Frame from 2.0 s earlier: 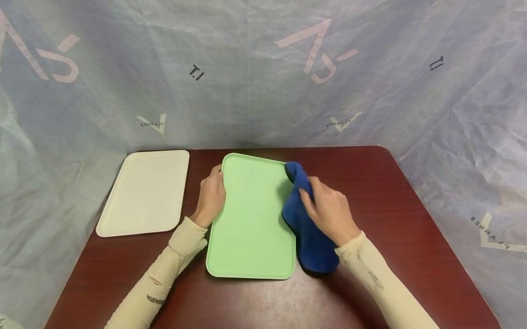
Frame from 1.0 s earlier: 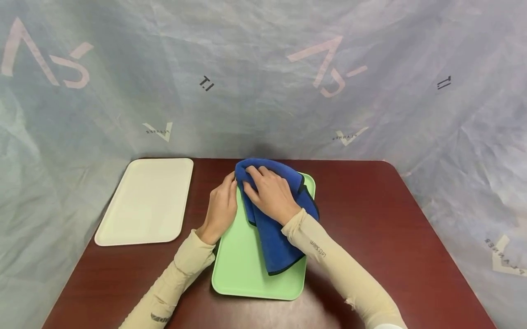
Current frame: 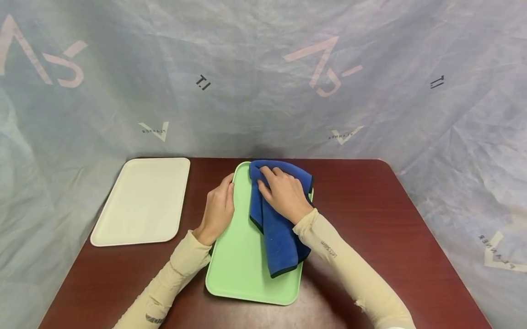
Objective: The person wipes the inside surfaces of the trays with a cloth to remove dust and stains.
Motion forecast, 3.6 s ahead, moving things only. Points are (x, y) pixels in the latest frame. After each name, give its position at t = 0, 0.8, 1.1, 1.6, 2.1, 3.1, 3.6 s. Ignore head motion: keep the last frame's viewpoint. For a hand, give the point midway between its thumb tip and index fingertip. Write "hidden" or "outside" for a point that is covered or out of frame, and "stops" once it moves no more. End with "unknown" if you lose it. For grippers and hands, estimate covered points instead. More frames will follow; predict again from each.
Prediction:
blue cloth with dark trim: (283, 213) (292, 221) (299, 224) (303, 232) (302, 237) (273, 221) (271, 221)
right hand: (259, 176) (276, 183) (285, 186) (297, 192) (293, 197) (242, 193) (237, 197)

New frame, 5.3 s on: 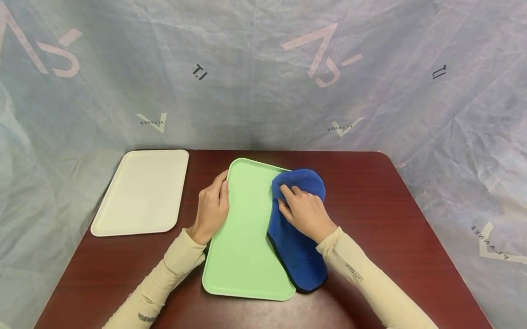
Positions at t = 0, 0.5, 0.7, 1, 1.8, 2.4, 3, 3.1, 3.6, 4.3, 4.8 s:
blue cloth with dark trim: (297, 228) (297, 232) (298, 235) (298, 235) (284, 226) (272, 222) (273, 224) (273, 225) (278, 227) (298, 235) (299, 235)
right hand: (281, 196) (282, 200) (283, 203) (281, 204) (256, 205) (240, 210) (242, 214) (243, 215) (249, 216) (275, 217) (276, 216)

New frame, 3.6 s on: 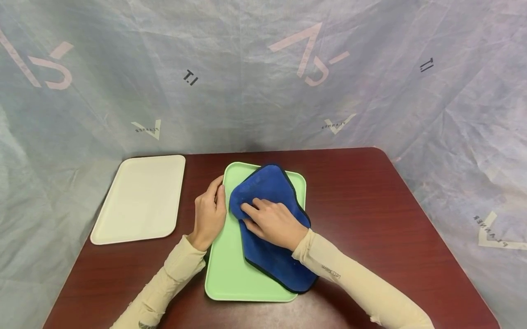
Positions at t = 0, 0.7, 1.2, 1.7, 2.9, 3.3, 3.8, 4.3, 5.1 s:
blue cloth with dark trim: (273, 226) (294, 233) (295, 233) (294, 233) (284, 230) (272, 229) (266, 230) (265, 232) (268, 235)
right hand: (244, 216) (270, 216) (271, 216) (271, 216) (260, 217) (243, 221) (235, 225) (235, 228) (238, 231)

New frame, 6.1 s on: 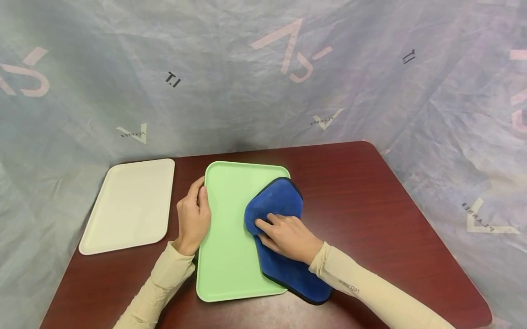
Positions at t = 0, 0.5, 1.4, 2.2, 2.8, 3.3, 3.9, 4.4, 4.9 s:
blue cloth with dark trim: (283, 240) (284, 242) (276, 246) (258, 249) (255, 251) (256, 252) (264, 253) (275, 256) (286, 257)
right hand: (259, 231) (259, 233) (250, 241) (230, 249) (225, 253) (226, 254) (237, 253) (250, 253) (262, 248)

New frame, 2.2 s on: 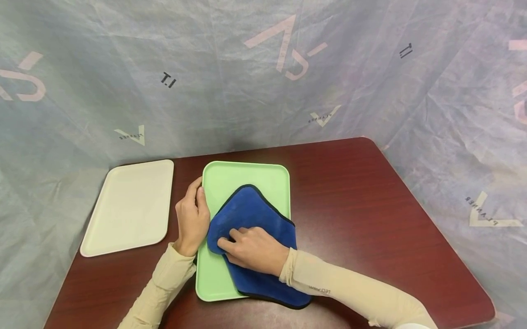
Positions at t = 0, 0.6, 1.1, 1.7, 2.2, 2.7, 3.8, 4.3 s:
blue cloth with dark trim: (256, 248) (253, 250) (254, 251) (262, 252) (273, 255) (285, 255) stops
right hand: (227, 248) (223, 252) (224, 253) (235, 252) (248, 252) (260, 247) (262, 249) (260, 254)

